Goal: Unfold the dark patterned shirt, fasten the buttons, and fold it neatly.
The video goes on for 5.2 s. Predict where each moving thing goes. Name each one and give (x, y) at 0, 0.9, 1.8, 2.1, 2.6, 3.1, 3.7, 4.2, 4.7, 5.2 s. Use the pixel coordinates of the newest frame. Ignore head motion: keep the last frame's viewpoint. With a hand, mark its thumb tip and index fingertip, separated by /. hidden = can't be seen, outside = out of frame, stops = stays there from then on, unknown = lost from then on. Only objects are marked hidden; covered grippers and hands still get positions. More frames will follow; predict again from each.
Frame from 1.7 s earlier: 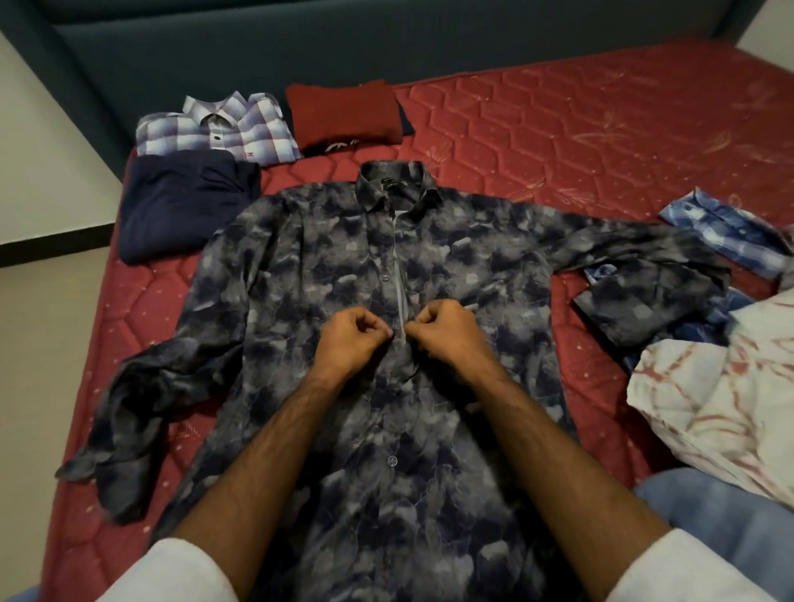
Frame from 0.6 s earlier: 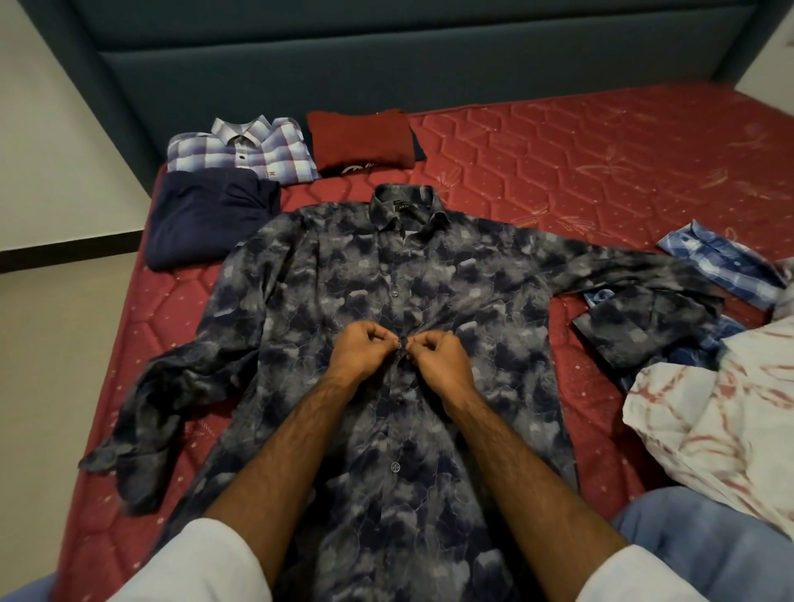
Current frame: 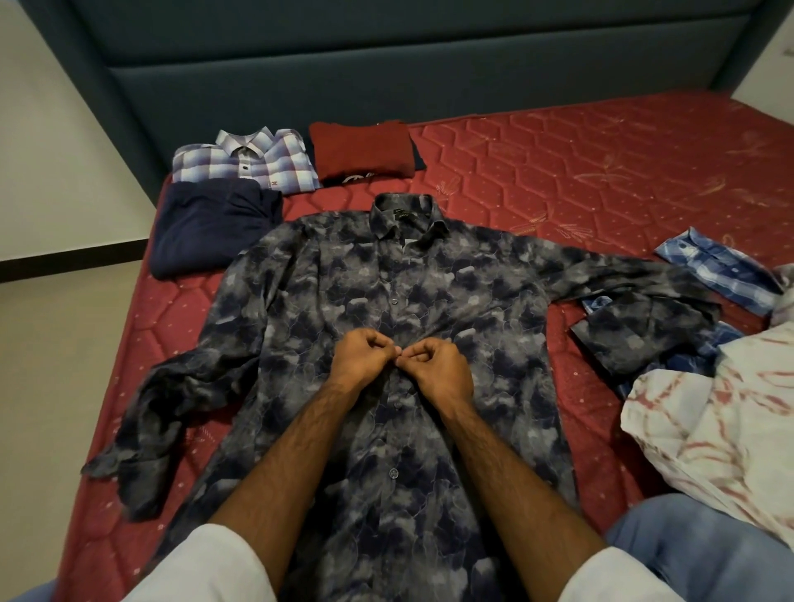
dark patterned shirt: (397, 403) (398, 404) (402, 401) (401, 401) (401, 400) (401, 402) (401, 400) (400, 399) (399, 385) (400, 382)
left hand: (399, 349)/(394, 348) (396, 354)/(386, 342) (401, 300)/(397, 299) (400, 299)/(398, 301) (398, 302)/(398, 303) (400, 302)/(398, 303) (393, 306)/(387, 303) (401, 298)/(384, 289) (393, 266)/(397, 256) (401, 261)/(401, 258)
right hand: (395, 359)/(406, 361) (404, 355)/(411, 356) (411, 298)/(422, 303) (410, 306)/(414, 312) (404, 296)/(409, 301) (412, 302)/(408, 305) (398, 307)/(405, 308) (413, 299)/(415, 297) (417, 255)/(422, 259) (407, 255)/(410, 250)

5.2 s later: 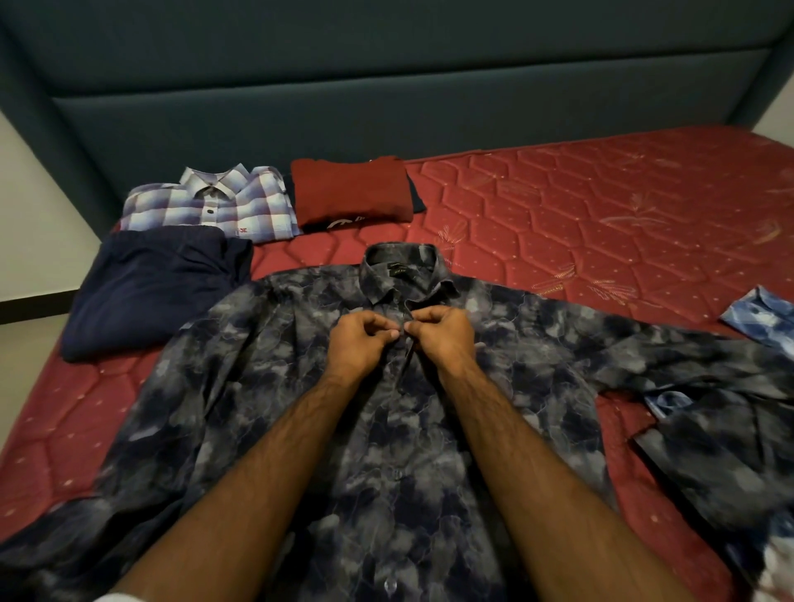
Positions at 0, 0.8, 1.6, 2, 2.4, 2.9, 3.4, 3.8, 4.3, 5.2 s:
left hand: (396, 332)/(395, 329) (400, 331)/(398, 329) (399, 326)/(395, 326) (392, 329)/(387, 327) (393, 330)/(381, 313) (394, 301)/(399, 289) (391, 290)/(387, 297) (397, 298)/(393, 303) (391, 308)/(393, 301) (383, 305)/(386, 310)
right hand: (404, 325)/(407, 318) (408, 333)/(410, 325) (399, 341)/(405, 332) (394, 339)/(404, 338) (403, 328)/(408, 323) (416, 311)/(422, 310) (410, 307)/(414, 312) (418, 302)/(419, 306) (414, 302)/(418, 308) (396, 300)/(403, 309)

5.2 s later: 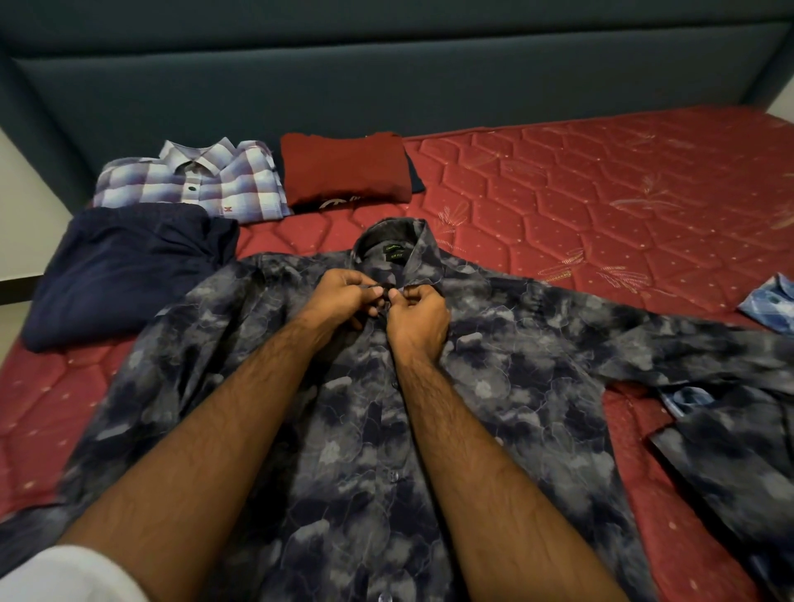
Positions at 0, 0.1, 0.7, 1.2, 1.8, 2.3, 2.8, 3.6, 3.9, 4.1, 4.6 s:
dark patterned shirt: (387, 503) (387, 503) (388, 505) (387, 506) (388, 505) (388, 506) (387, 506) (393, 500) (386, 489) (376, 502) (370, 586)
left hand: (378, 290)/(381, 296) (380, 289)/(381, 296) (381, 289)/(381, 296) (384, 291)/(382, 295) (388, 296)/(389, 303) (383, 293)/(383, 300) (382, 296)/(379, 293) (342, 291)/(344, 254) (240, 294)/(209, 282) (220, 290)/(208, 287) (76, 313)/(96, 258)
right hand: (392, 285)/(400, 295) (392, 287)/(398, 296) (400, 289)/(394, 295) (392, 297)/(395, 296) (394, 304)/(394, 297) (393, 301)/(397, 300) (387, 296)/(391, 308) (403, 311)/(401, 303) (375, 325)/(372, 325) (325, 336)/(325, 331) outside/(178, 513)

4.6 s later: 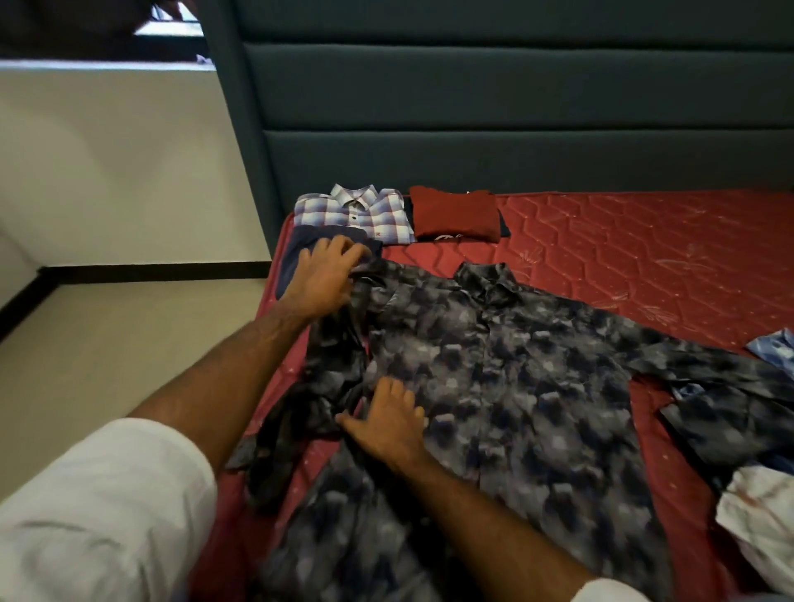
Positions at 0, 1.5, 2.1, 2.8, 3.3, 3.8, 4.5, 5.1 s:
dark patterned shirt: (484, 441) (517, 317) (601, 20) outside hidden (623, 262) (465, 392) (477, 394)
left hand: (349, 281)/(362, 255) (341, 56)/outside unknown
right hand: (336, 416)/(377, 393) (675, 240)/(697, 206) unknown

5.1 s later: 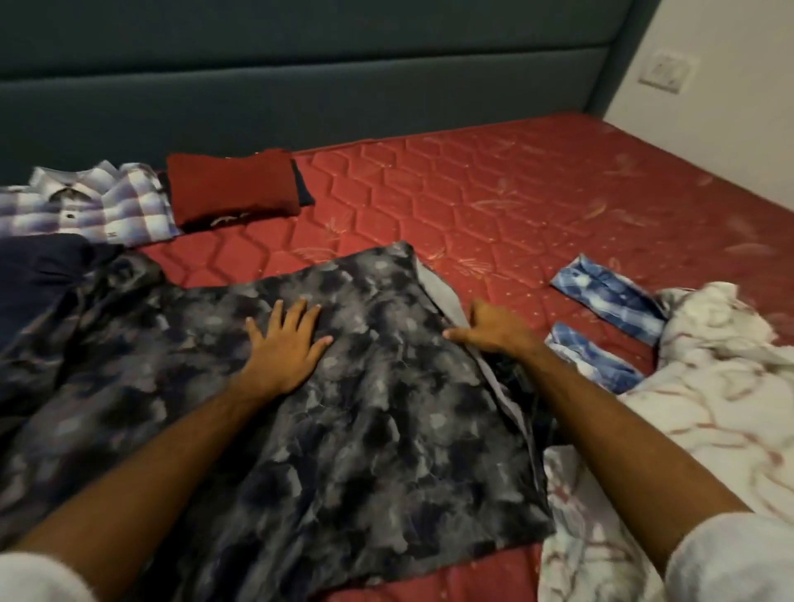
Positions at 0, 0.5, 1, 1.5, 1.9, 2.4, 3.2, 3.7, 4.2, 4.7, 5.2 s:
dark patterned shirt: (279, 428) (289, 406) (275, 411) (265, 449) (260, 477) (269, 490) (200, 551) (245, 485) (213, 494) (200, 492) (189, 492)
left hand: (325, 338)/(313, 309) (367, 347)/(369, 322) (410, 442)/(400, 390) outside/(297, 587) outside outside outside outside outside outside outside
right hand: (450, 326)/(477, 330) (555, 421)/(583, 404) (513, 414)/(516, 404) (477, 526)/(460, 486) (528, 516)/(509, 517) outside outside outside outside (237, 183)/(277, 156) (81, 356)/(62, 348)

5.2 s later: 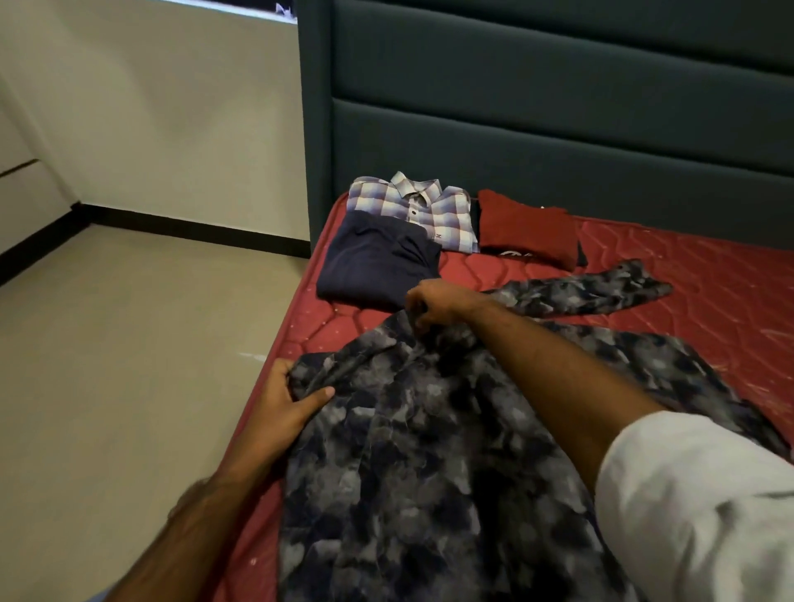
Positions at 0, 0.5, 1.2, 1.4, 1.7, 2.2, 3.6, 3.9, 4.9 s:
dark patterned shirt: (484, 465) (494, 458) (508, 433) (508, 433) (551, 459) (558, 487) (549, 408) (559, 415) (539, 446)
left hand: (329, 387)/(308, 374) (350, 374)/(345, 341) (457, 360)/(447, 322) (453, 354)/(438, 318) (518, 511)/(507, 460) outside (434, 392)/(431, 379) (441, 366)/(426, 354) (327, 494)/(303, 492)
right hand: (423, 319)/(411, 308) (473, 299)/(462, 282) (660, 350)/(686, 342) (678, 362)/(699, 348) (694, 579)/(653, 494) outside/(775, 594) (784, 490)/(771, 482) (746, 480)/(771, 465) (616, 575)/(578, 524)

